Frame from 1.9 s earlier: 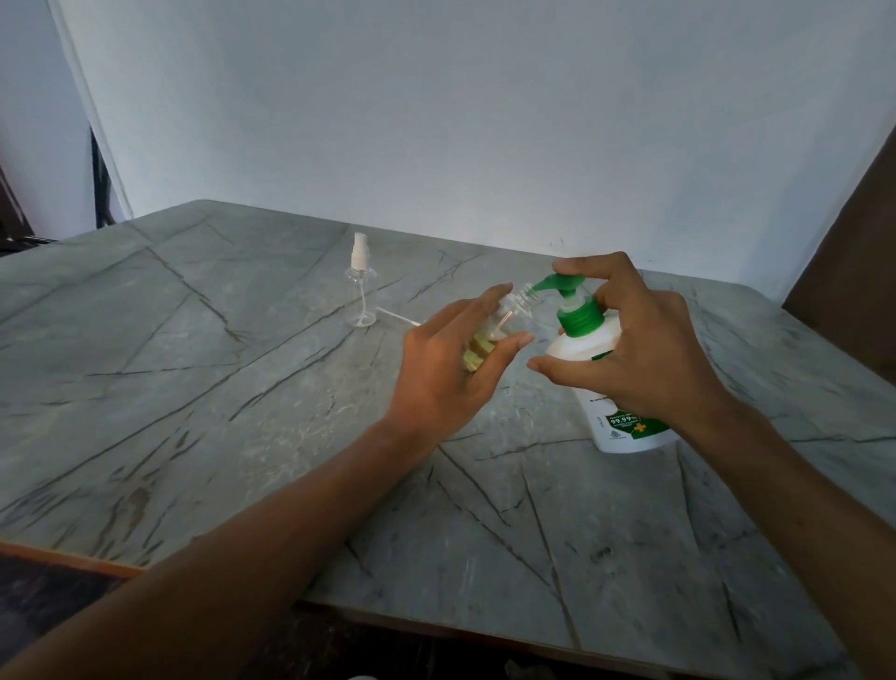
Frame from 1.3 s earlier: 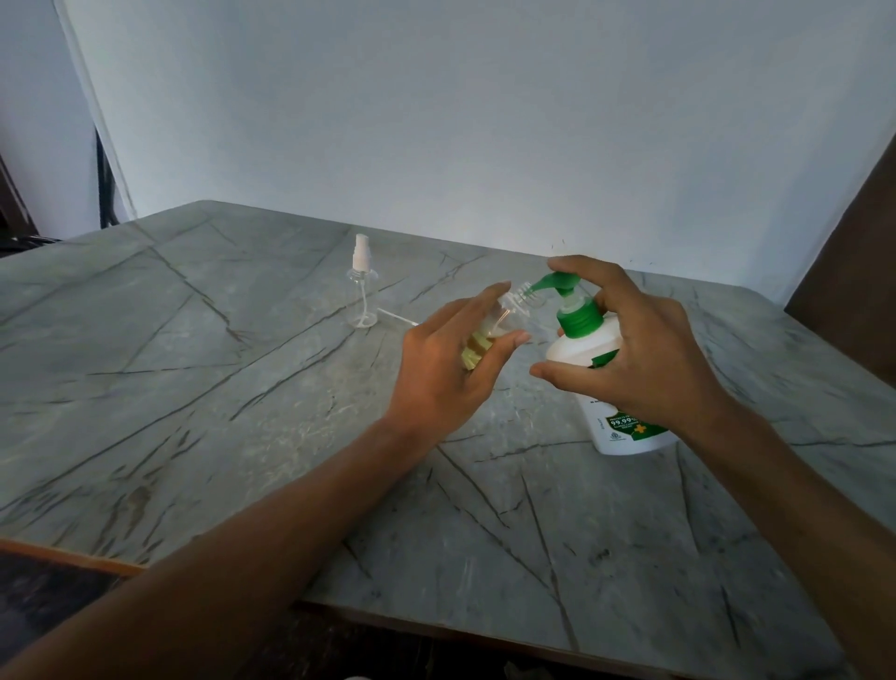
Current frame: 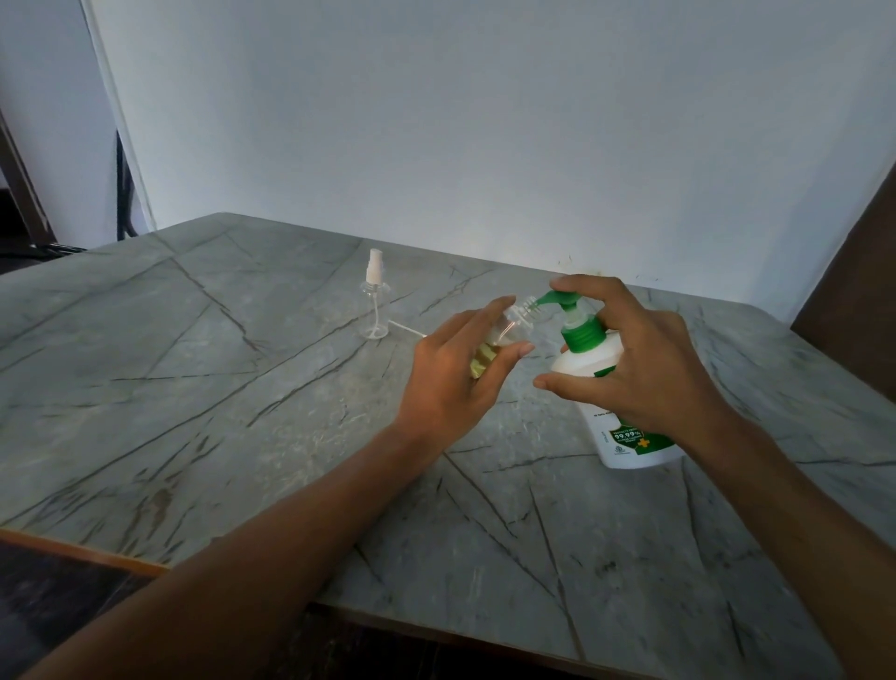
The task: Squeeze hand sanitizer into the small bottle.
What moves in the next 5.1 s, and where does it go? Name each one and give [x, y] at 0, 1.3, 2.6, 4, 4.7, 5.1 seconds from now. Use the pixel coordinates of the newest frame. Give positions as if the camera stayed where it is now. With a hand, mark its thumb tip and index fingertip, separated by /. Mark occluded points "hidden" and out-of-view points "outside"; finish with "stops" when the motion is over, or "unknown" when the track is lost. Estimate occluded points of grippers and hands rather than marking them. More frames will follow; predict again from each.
right hand: [538, 387]/[559, 283] [542, 384]/[564, 293] [545, 384]/[563, 278] [545, 387]/[570, 296] [544, 386]/[565, 282] [546, 381]/[577, 297]

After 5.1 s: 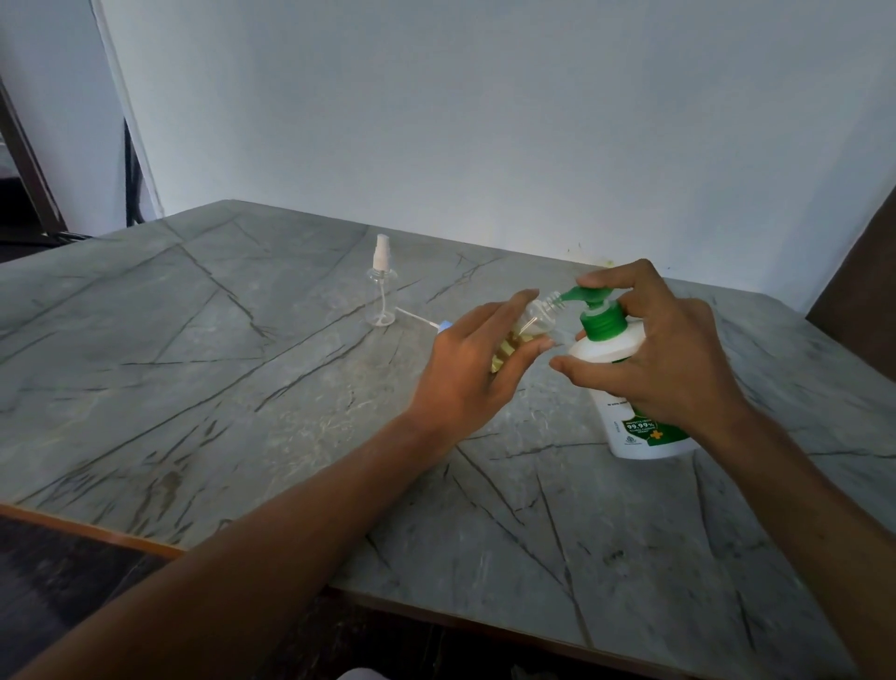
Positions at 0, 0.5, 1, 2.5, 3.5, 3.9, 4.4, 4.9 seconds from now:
right hand: [554, 369]/[587, 283] [550, 370]/[576, 270] [551, 365]/[583, 281] [548, 378]/[577, 260] [546, 374]/[572, 263] [544, 372]/[576, 277] [552, 375]/[572, 259] [550, 375]/[574, 279]

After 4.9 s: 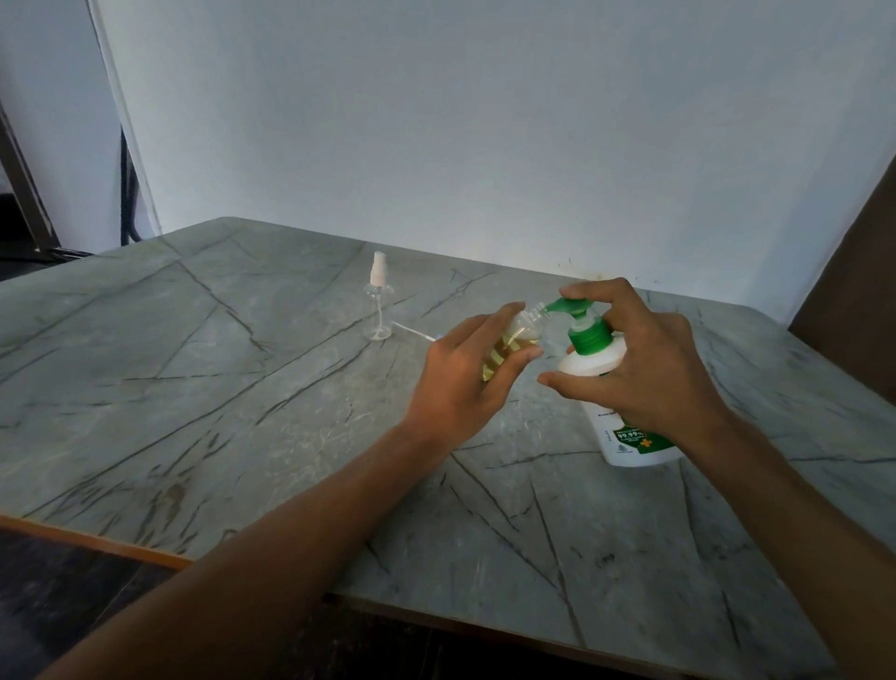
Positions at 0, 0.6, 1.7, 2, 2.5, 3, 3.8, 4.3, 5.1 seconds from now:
right hand: [542, 385]/[564, 294] [545, 388]/[569, 270] [546, 382]/[565, 281] [541, 381]/[564, 287] [544, 384]/[563, 282] [540, 383]/[563, 288] [543, 383]/[566, 285] [544, 377]/[574, 294] [545, 379]/[574, 299]

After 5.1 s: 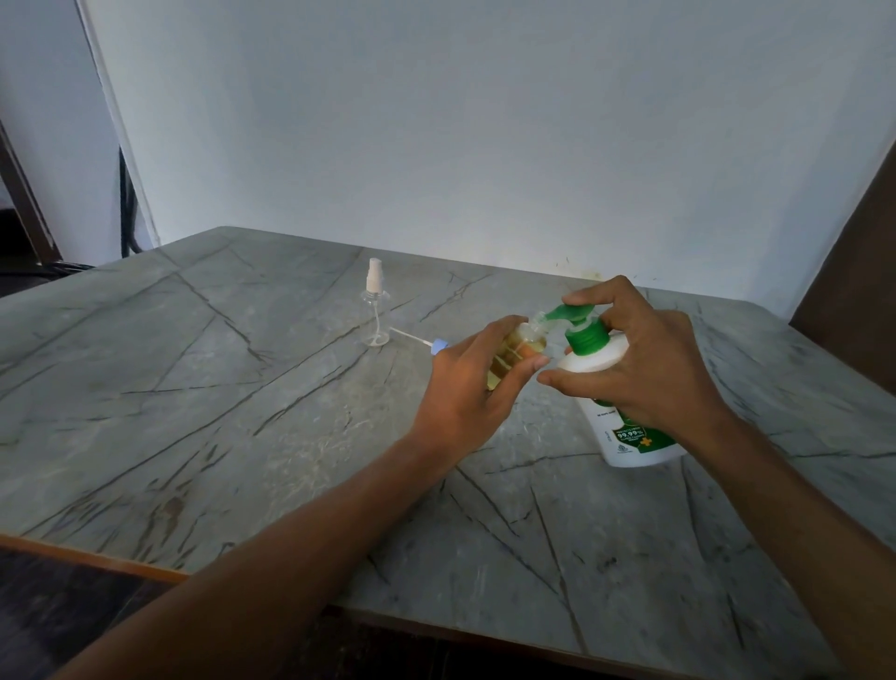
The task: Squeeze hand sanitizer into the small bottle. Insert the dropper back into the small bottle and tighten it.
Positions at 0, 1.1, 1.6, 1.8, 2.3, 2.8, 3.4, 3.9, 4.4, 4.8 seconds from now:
white Dettol bottle with green pump: [609, 386] [629, 392] [647, 333] [633, 318] [622, 318] stops
small clear bottle with yellowish liquid: [515, 352] [506, 337] [472, 327] [467, 325] [450, 321] [440, 322] [452, 325] [466, 330] [473, 331] [477, 332]
blue spray cap with dip tube: [437, 346] [437, 346] [437, 346] [437, 346] [437, 346] [437, 346] [479, 326] [581, 223] [541, 222] [498, 254]
left hand: [539, 352]/[521, 319] [527, 328]/[510, 311] [488, 315]/[478, 307] [482, 318]/[478, 308] [461, 309]/[467, 305] [453, 305]/[451, 302] [470, 311]/[455, 300] [487, 319]/[467, 305] [493, 323]/[476, 305] [497, 324]/[481, 306]
right hand: [541, 382]/[568, 302] [598, 408]/[681, 271] [628, 342]/[702, 257] [614, 325]/[679, 248] [607, 326]/[676, 253] [493, 343]/[499, 324] [482, 339]/[477, 330] [589, 246]/[570, 230] [566, 247]/[550, 230] [530, 271]/[511, 254]

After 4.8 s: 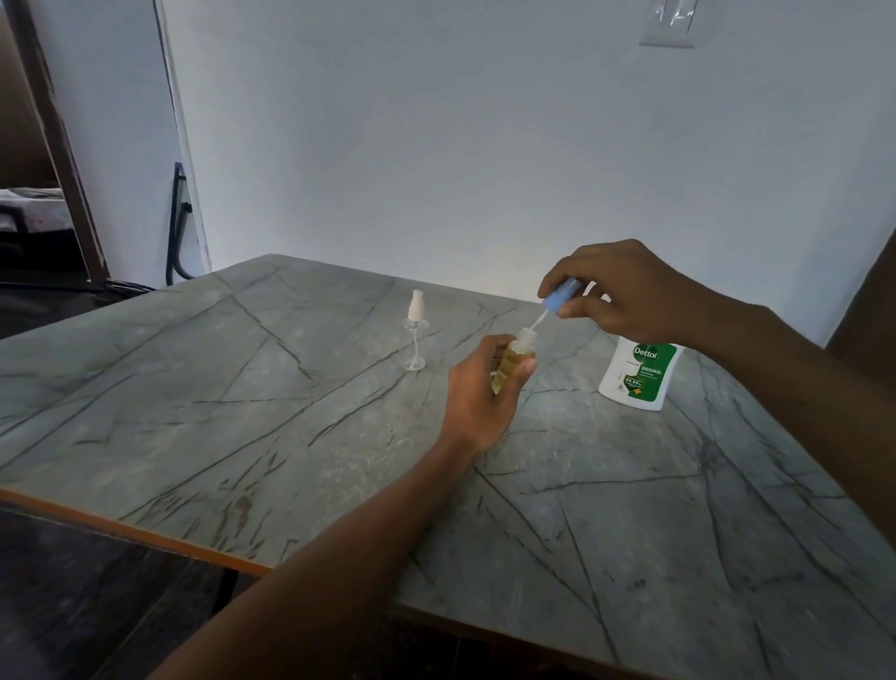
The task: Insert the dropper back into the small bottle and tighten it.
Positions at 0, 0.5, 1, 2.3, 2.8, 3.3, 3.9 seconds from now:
blue spray cap with dip tube: [556, 300] [528, 325] [520, 336] [516, 337] [521, 333] [521, 316] [503, 320]
left hand: [532, 355]/[516, 338] [533, 356]/[517, 340] [531, 354]/[516, 338] [533, 354]/[520, 337] [534, 358]/[524, 343] [531, 352]/[525, 339] [517, 342]/[517, 337]
right hand: [564, 309]/[547, 293] [539, 335]/[520, 323] [501, 322]/[551, 341] [499, 324]/[553, 330] [525, 339]/[523, 335] [500, 324]/[563, 326] [515, 294]/[539, 318]

